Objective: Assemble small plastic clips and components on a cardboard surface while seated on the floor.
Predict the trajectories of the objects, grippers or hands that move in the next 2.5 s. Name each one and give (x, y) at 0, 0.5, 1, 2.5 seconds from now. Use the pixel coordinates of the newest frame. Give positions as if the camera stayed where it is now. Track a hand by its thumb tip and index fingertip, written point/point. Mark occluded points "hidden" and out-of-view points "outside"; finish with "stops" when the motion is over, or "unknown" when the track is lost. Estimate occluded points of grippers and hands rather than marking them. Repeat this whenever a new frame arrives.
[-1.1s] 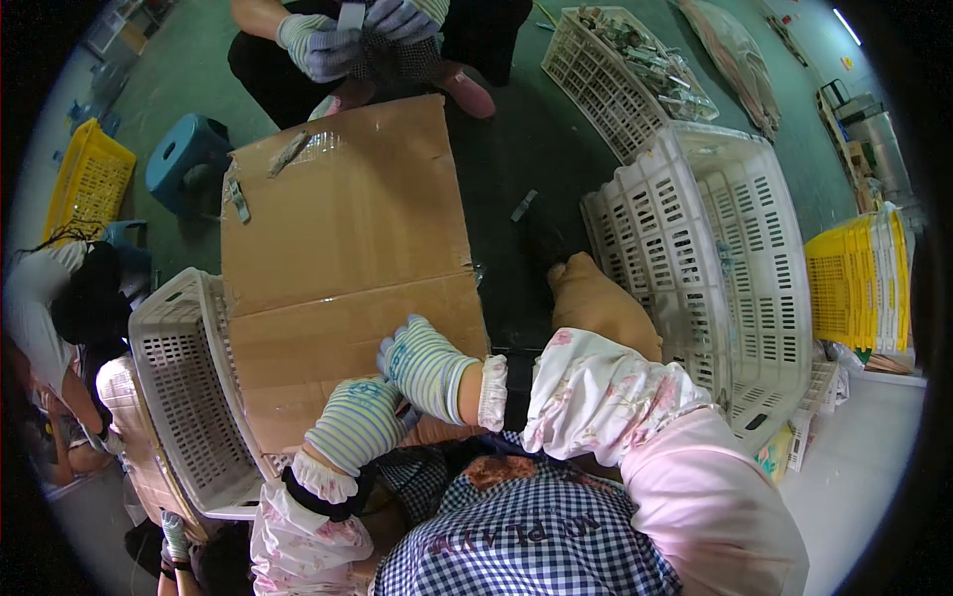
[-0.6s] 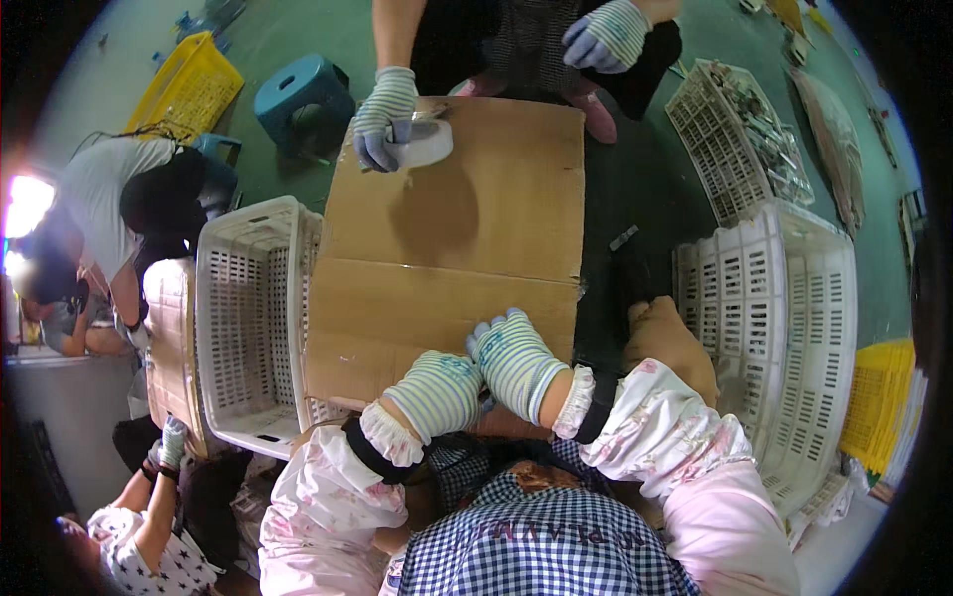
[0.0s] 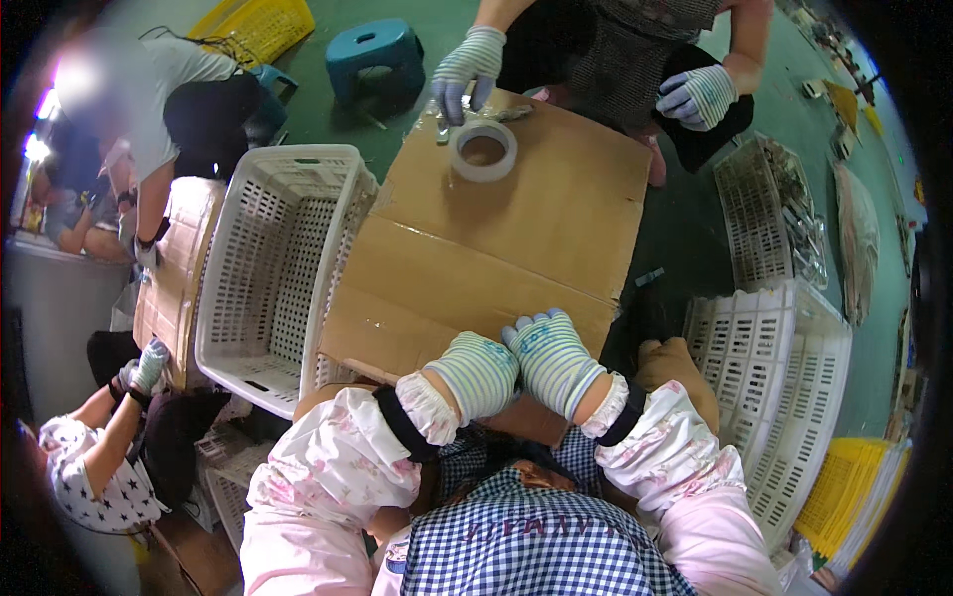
small pale green utility knife: (442, 128) (442, 128) (442, 120) (185, 317)
left hand: (511, 388)/(497, 378) (514, 376)/(507, 369) (529, 404)/(528, 391) (197, 309)/(202, 303)
right hand: (517, 359)/(516, 343) (486, 230)/(468, 203) (454, 140)/(445, 119) (551, 261)/(551, 279)

